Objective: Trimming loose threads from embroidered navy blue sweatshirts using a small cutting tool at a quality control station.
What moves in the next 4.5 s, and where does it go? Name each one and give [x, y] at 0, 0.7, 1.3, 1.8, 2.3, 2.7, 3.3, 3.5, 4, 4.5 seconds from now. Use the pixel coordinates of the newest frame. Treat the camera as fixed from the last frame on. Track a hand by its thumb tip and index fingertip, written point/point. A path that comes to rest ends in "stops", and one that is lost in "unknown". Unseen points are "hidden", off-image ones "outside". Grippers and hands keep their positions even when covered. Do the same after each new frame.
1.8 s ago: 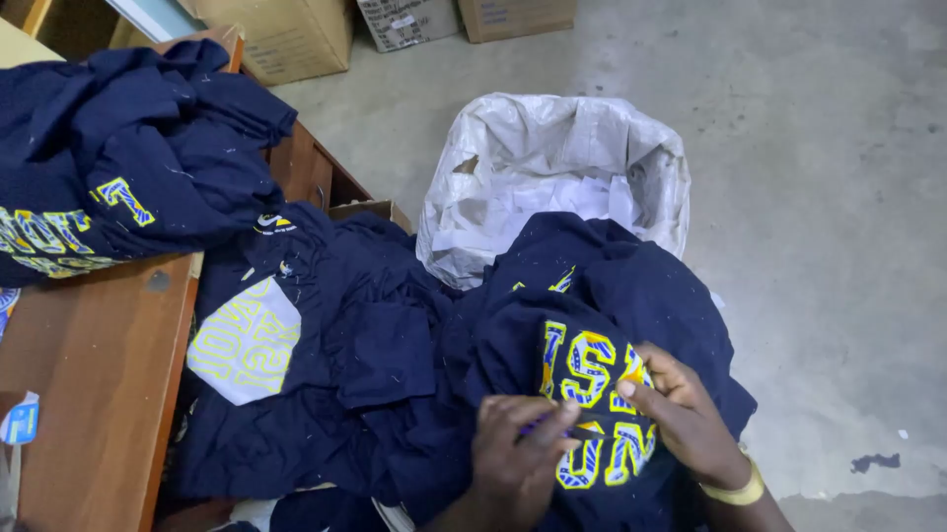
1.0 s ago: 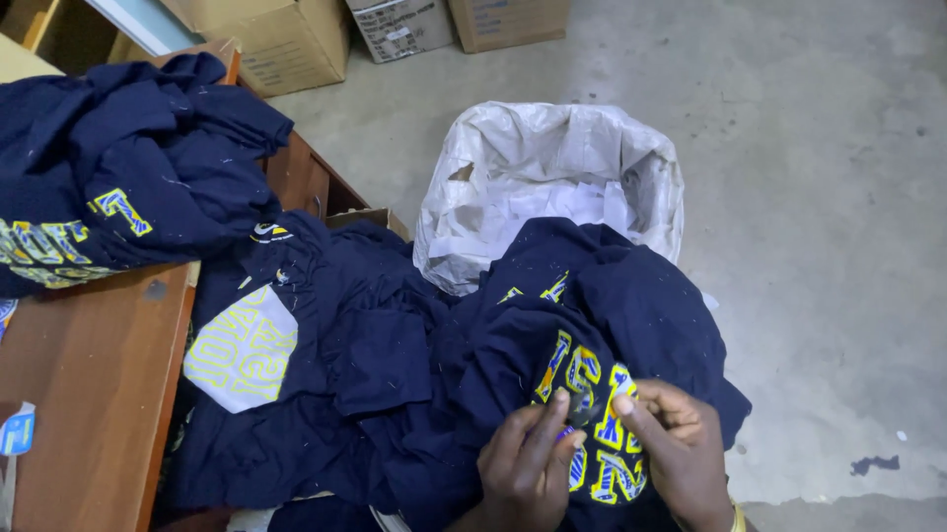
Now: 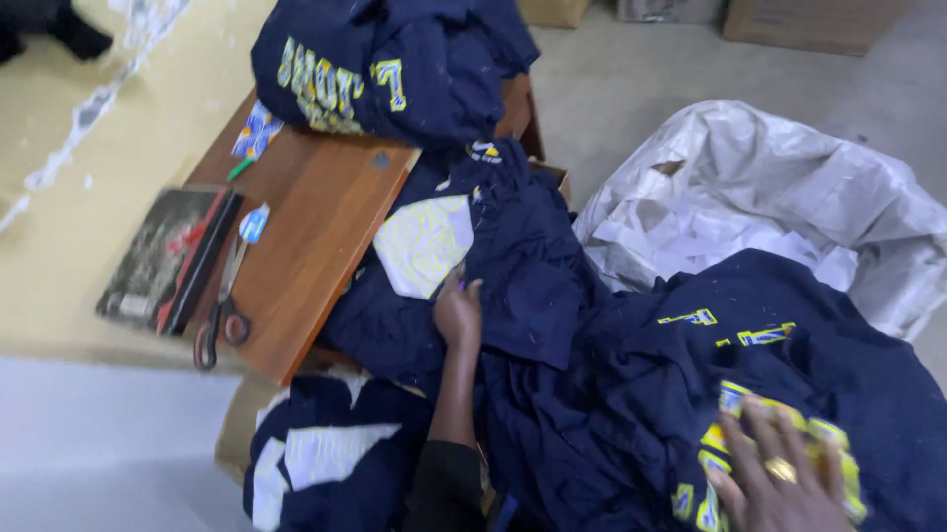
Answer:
purple-handled thread snips: [460, 281] [409, 303] [341, 332] hidden hidden hidden hidden hidden hidden hidden
navy embroidered sweatshirt: [740, 451] [770, 515] [770, 515] hidden hidden hidden hidden hidden hidden hidden
navy sweatshirt with white backing: [473, 288] [705, 354] [706, 364] [674, 477] [633, 426] [648, 425] [636, 433] [633, 419] stops
navy ISK LIONS sweatshirt: hidden [445, 271] [445, 271] [445, 271] [445, 271] [445, 271] [445, 271] [467, 266] [498, 331] [506, 280]
left hand: [476, 281]/[461, 281] [651, 447]/[638, 415] [369, 320]/[357, 313] [633, 380]/[648, 363] [512, 304]/[506, 280] [585, 344]/[589, 328] [532, 293]/[500, 266] [470, 287]/[465, 282] outside/[671, 526] [442, 369]/[437, 347]
right hand: [708, 460]/[719, 413] [775, 442]/[795, 385] unknown

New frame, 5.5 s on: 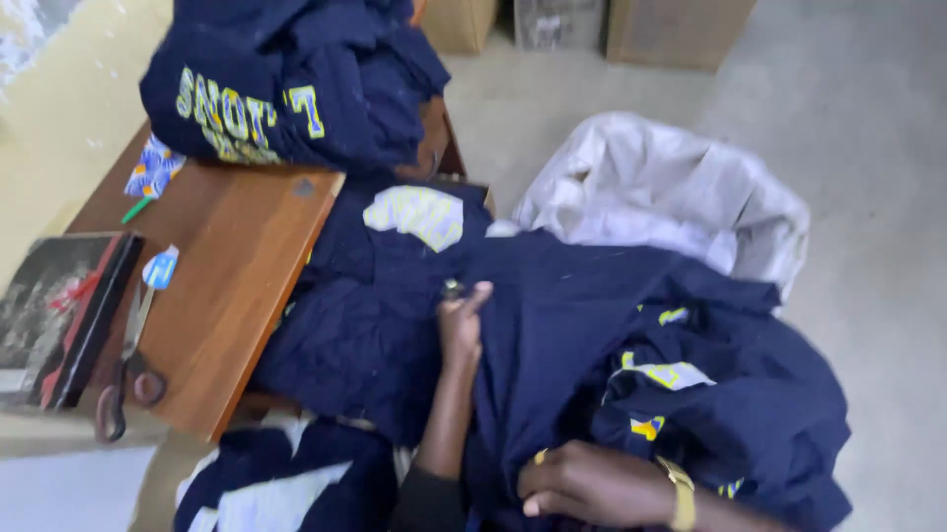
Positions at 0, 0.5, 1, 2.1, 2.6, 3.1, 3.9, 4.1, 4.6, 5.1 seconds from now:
purple-handled thread snips: [453, 291] [645, 511] hidden [572, 407] [611, 436] [649, 464] [653, 446] [654, 442] [657, 431] [677, 437]
navy ISK LIONS sweatshirt: [555, 340] [647, 349] [683, 425] [702, 436] [660, 412] [710, 407] [686, 395] [699, 403] [771, 388] [773, 372]
left hand: [490, 288]/[477, 300] [633, 483]/[629, 481] [570, 364]/[573, 321] [590, 435]/[600, 431] outside [658, 485]/[665, 431] outside outside [653, 442]/[682, 426] [667, 432]/[690, 423]
right hand: [534, 506]/[552, 505] [750, 318]/[691, 306] [696, 399]/[705, 414] [865, 481]/[848, 502] [712, 469]/[743, 488] [798, 477]/[826, 531] [770, 473]/[748, 433] [704, 459]/[694, 417] [728, 433]/[704, 406] [723, 433]/[701, 395]

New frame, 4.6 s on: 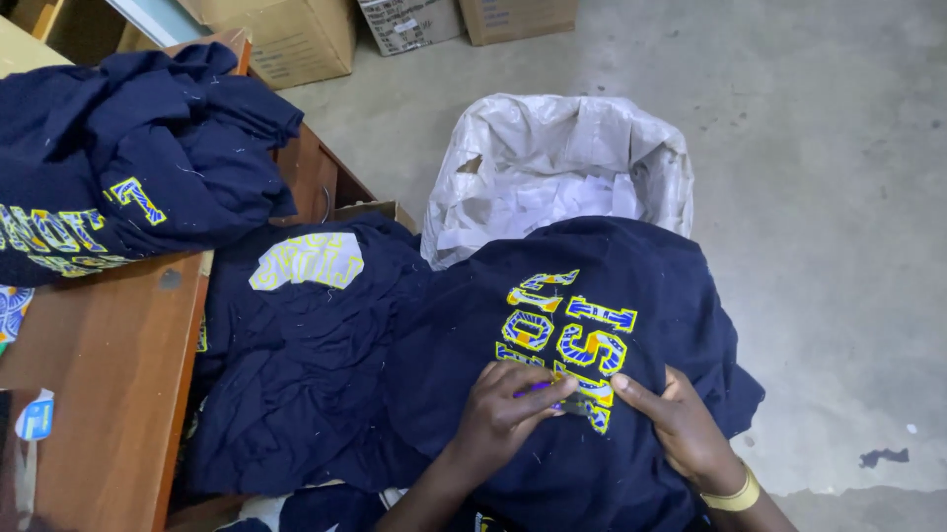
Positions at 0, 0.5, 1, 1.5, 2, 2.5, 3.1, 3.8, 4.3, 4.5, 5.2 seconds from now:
purple-handled thread snips: [556, 396] [575, 395] [568, 391] [570, 392] [576, 383] [565, 446] [593, 463] [580, 455] [584, 436] [586, 436] [578, 439]
left hand: [560, 405]/[571, 385] [569, 392]/[578, 379] [566, 406]/[570, 378] [572, 402]/[579, 383] [572, 392]/[580, 373] [593, 462]/[570, 423] [602, 474]/[584, 448] [589, 462]/[572, 429] [581, 441]/[585, 422] [584, 438]/[583, 421] [589, 446]/[583, 422]
right hand: [612, 376]/[594, 355] [607, 379]/[589, 345] [610, 373]/[594, 346] [610, 373]/[595, 347] [606, 377]/[596, 347] [608, 432]/[600, 383] [615, 453]/[625, 424] [625, 441]/[619, 394] [622, 425]/[593, 405] [619, 425]/[589, 407] [622, 424]/[595, 400]

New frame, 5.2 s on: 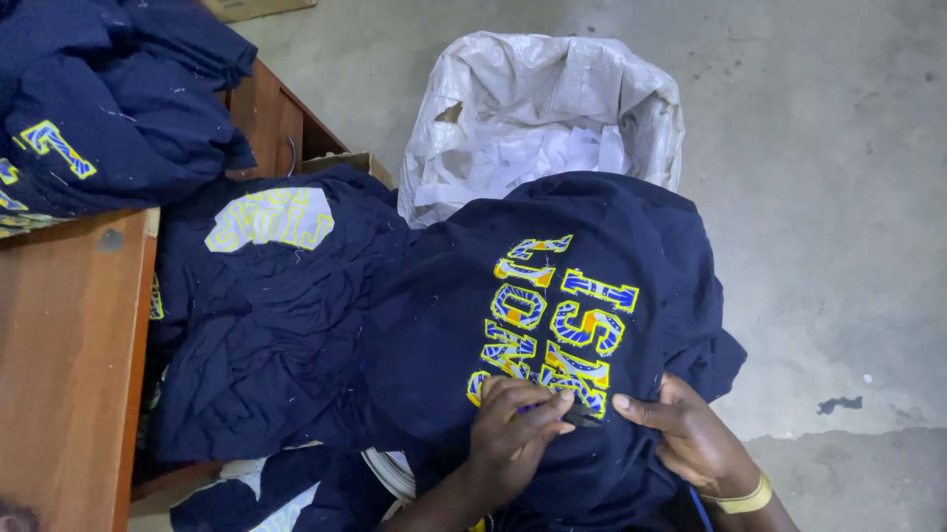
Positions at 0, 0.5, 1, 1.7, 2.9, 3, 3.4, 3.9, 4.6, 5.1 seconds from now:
purple-handled thread snips: [562, 412] [561, 423] [571, 413] [579, 432] [568, 384] [572, 387] [570, 354] [577, 352] [583, 360] [589, 376]
left hand: [573, 418]/[569, 396] [573, 420]/[572, 407] [576, 420]/[569, 392] [590, 435]/[581, 420] [572, 386]/[574, 372] [575, 395]/[578, 376] [570, 362]/[567, 340] [578, 359]/[579, 340] [580, 364]/[580, 345] [603, 373]/[588, 348]
right hand: [608, 397]/[580, 370] [617, 400]/[600, 359] [620, 405]/[618, 359] [617, 413]/[619, 370] [620, 406]/[611, 358] [627, 398]/[612, 350] [611, 360]/[611, 331] [615, 360]/[617, 321] [616, 369]/[621, 338] [615, 370]/[621, 334]

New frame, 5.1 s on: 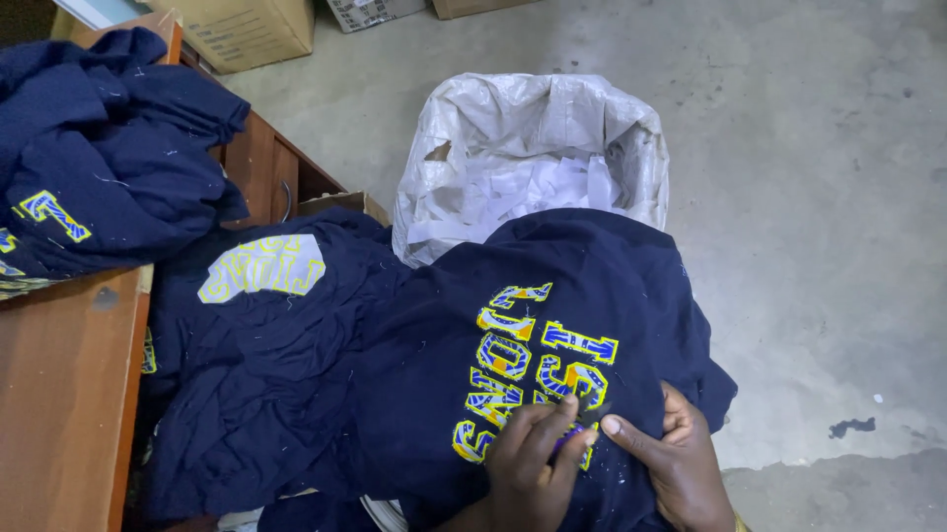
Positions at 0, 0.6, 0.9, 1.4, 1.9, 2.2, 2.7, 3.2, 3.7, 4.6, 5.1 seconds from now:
purple-handled thread snips: [576, 432] [585, 423] [574, 426] [562, 427] [570, 425] [568, 424] [559, 407] [563, 401] [563, 394] [562, 366] [572, 365]
left hand: [590, 427]/[572, 403] [591, 430]/[579, 413] [593, 427]/[569, 406] [581, 423]/[562, 401] [582, 435]/[561, 412] [578, 432]/[565, 418] [562, 416]/[555, 397] [557, 394]/[562, 384] [558, 398]/[562, 380] [559, 385]/[559, 360] [563, 367]/[570, 359]
right hand: [603, 420]/[610, 382] [606, 424]/[622, 412] [606, 425]/[610, 372] [609, 425]/[614, 373] [609, 428]/[606, 370] [608, 429]/[604, 376] [612, 429]/[613, 369] [610, 430]/[611, 370] [609, 430]/[612, 372] [612, 386]/[615, 338] [615, 381]/[616, 342]

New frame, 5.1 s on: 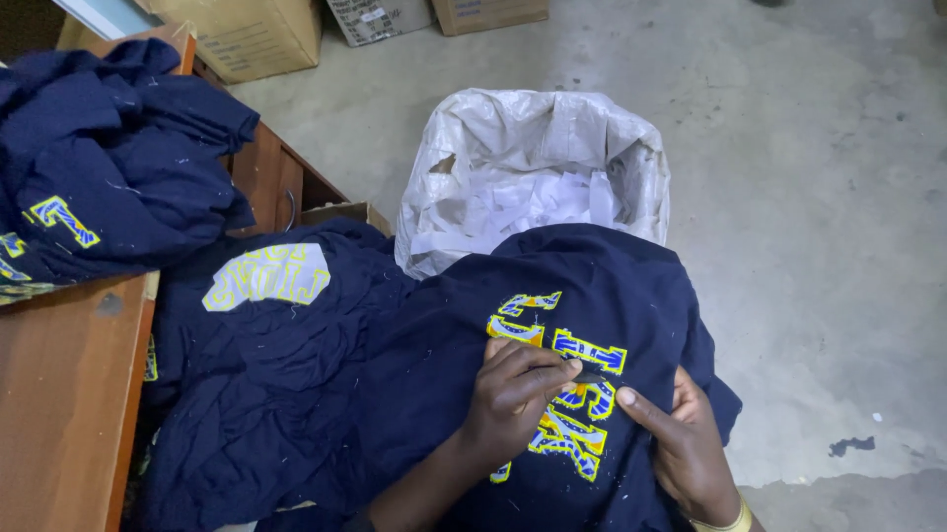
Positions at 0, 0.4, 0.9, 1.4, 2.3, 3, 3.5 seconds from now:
purple-handled thread snips: [579, 375] [546, 404] [535, 412] [473, 426] [513, 467] [509, 469] [508, 475]
navy ISK LIONS sweatshirt: [540, 381] [532, 380] [544, 385] [514, 361] [534, 387] stops
left hand: [569, 377]/[577, 369] [549, 405]/[542, 377] [544, 420]/[526, 397] [494, 420]/[487, 394] [530, 475]/[510, 455] [520, 476]/[500, 463] [521, 475]/[501, 458]
right hand: [621, 392]/[622, 353] [584, 406]/[560, 379] [610, 424]/[595, 395] [579, 335]/[556, 302] [622, 456]/[565, 426] [571, 465]/[590, 431] [575, 467]/[594, 436]

